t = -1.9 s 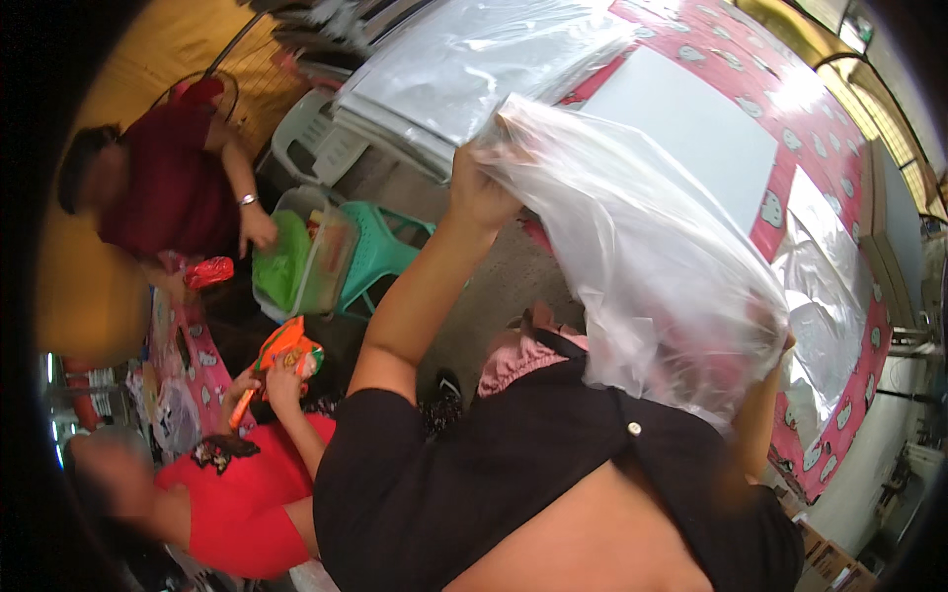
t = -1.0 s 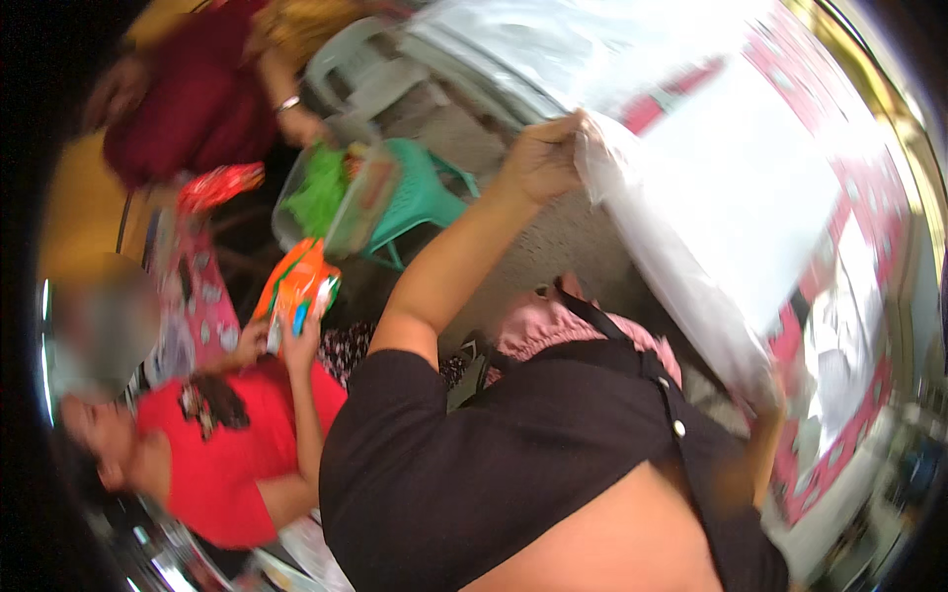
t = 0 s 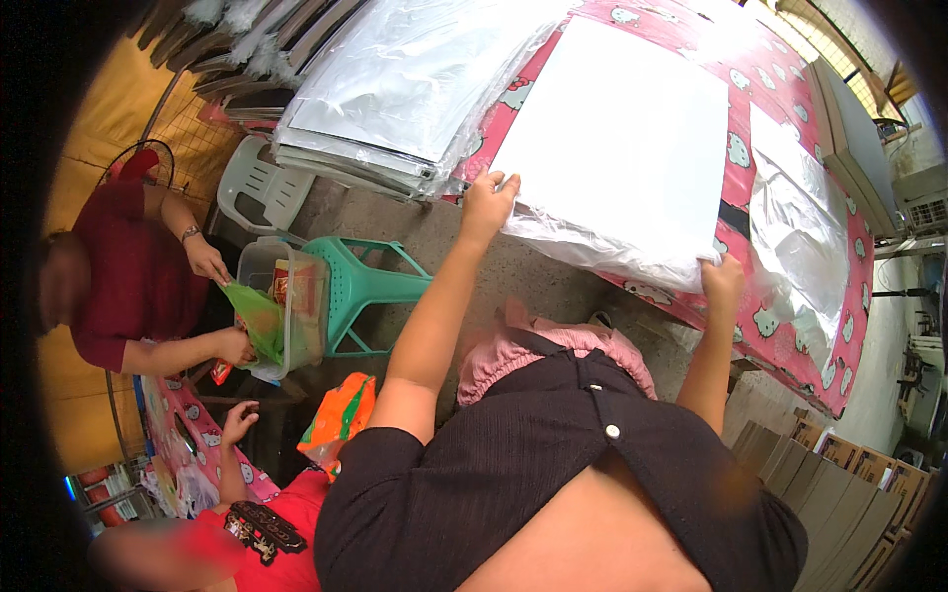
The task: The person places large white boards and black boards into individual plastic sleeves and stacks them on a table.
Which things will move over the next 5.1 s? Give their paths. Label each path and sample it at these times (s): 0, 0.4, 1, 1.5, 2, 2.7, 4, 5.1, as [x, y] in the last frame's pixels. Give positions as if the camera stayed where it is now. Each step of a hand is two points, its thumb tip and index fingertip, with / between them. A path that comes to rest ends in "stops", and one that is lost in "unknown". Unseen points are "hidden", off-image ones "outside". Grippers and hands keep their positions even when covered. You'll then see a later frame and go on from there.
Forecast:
clear plastic sleeve: [607, 249] [620, 252] [558, 315] outside outside [637, 99] [598, 173] [567, 185]
large white-and-black board: [622, 141] [625, 150] [587, 214] outside [696, 6] [625, 203] [597, 228] [567, 185]
left hand: [520, 178]/[509, 184] [525, 183]/[513, 182] [450, 249]/[445, 241] outside outside [545, 136]/[507, 86] [473, 282]/[452, 232] [397, 196]/[394, 180]
right hand: [706, 259]/[716, 258] [718, 259]/[727, 251] [677, 341]/[692, 324] unknown

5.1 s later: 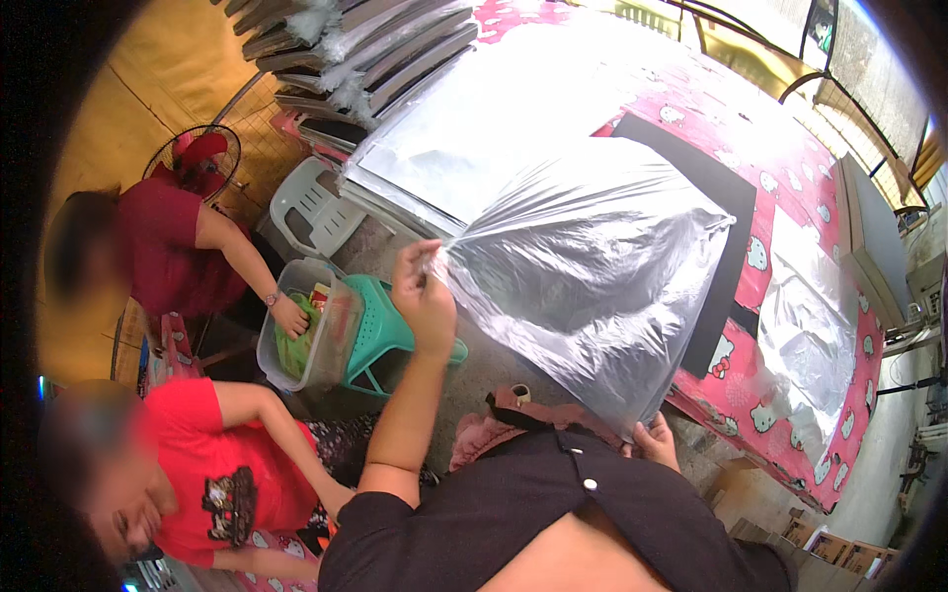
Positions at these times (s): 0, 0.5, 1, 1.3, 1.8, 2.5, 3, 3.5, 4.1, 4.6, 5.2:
clear plastic sleeve: [592, 274] [529, 173] [489, 141] [484, 132] stops
large white-and-black board: [592, 274] [537, 173] [489, 141] [484, 132] stops
clear plastic sleeve: [804, 326] [804, 326] [812, 334] [816, 338] [823, 346] [830, 364] [829, 349] [853, 333] [786, 308] [405, 344] [361, 406]
left hand: [445, 260]/[445, 245] [373, 193]/[359, 175] [389, 284]/[369, 266] [426, 284]/[406, 262] [636, 303]/[639, 272] [721, 358]/[729, 333] [820, 306]/[825, 297] [843, 275]/[853, 259] [761, 242]/[760, 254] [282, 428]/[287, 408] [493, 364]/[486, 350]
right hand: [641, 424]/[642, 411] [586, 345]/[586, 332] [499, 201]/[504, 205] [619, 250]/[631, 251] [771, 381]/[800, 378] [803, 368]/[799, 369] [831, 355]/[843, 340] [878, 327]/[880, 316] [828, 264]/[822, 256] [770, 258]/[785, 240] [618, 361]/[609, 289]

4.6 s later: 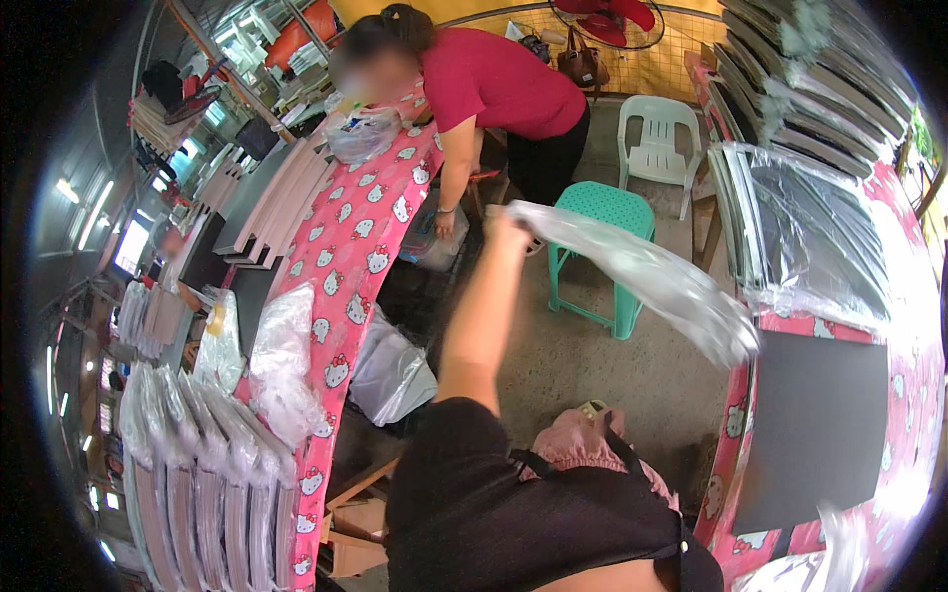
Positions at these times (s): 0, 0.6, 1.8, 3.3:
clear plastic sleeve: [644, 274] [623, 265] [644, 273] [723, 410]
left hand: [504, 203]/[524, 200] [698, 347]/[702, 336] [598, 143]/[616, 150] [763, 266]/[779, 285]
right hand: [843, 524]/[859, 526] [746, 442]/[796, 398] [687, 411]/[681, 404] [696, 537]/[701, 523]

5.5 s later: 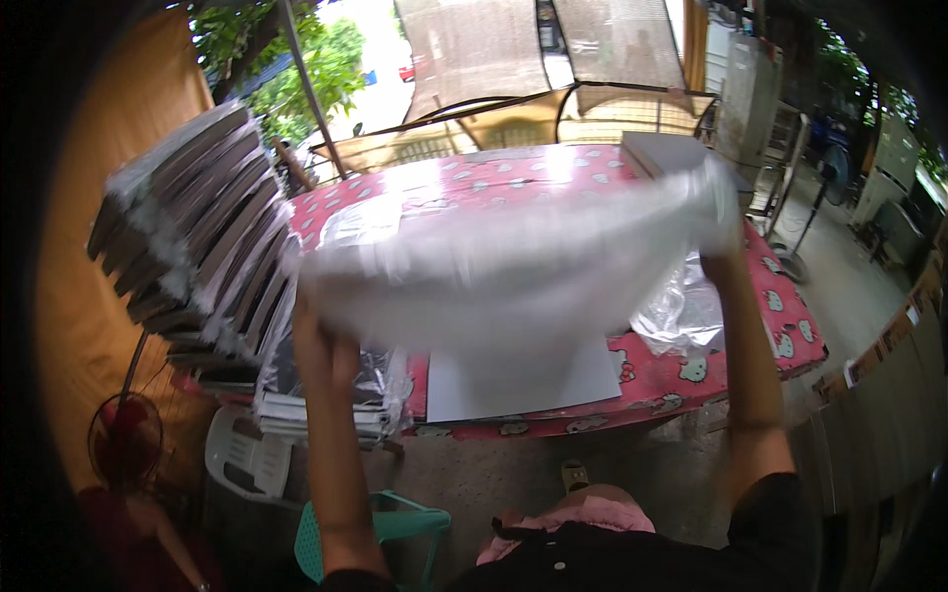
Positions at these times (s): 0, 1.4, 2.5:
clear plastic sleeve: [518, 259] [510, 284] [347, 306]
large white-and-black board: [518, 303] [523, 341] [347, 307]
left hand: [317, 291]/[324, 265] [434, 335]/[420, 320] [234, 403]/[219, 404]
right hand: [690, 208]/[678, 204] [612, 299]/[606, 277] [432, 379]/[428, 371]

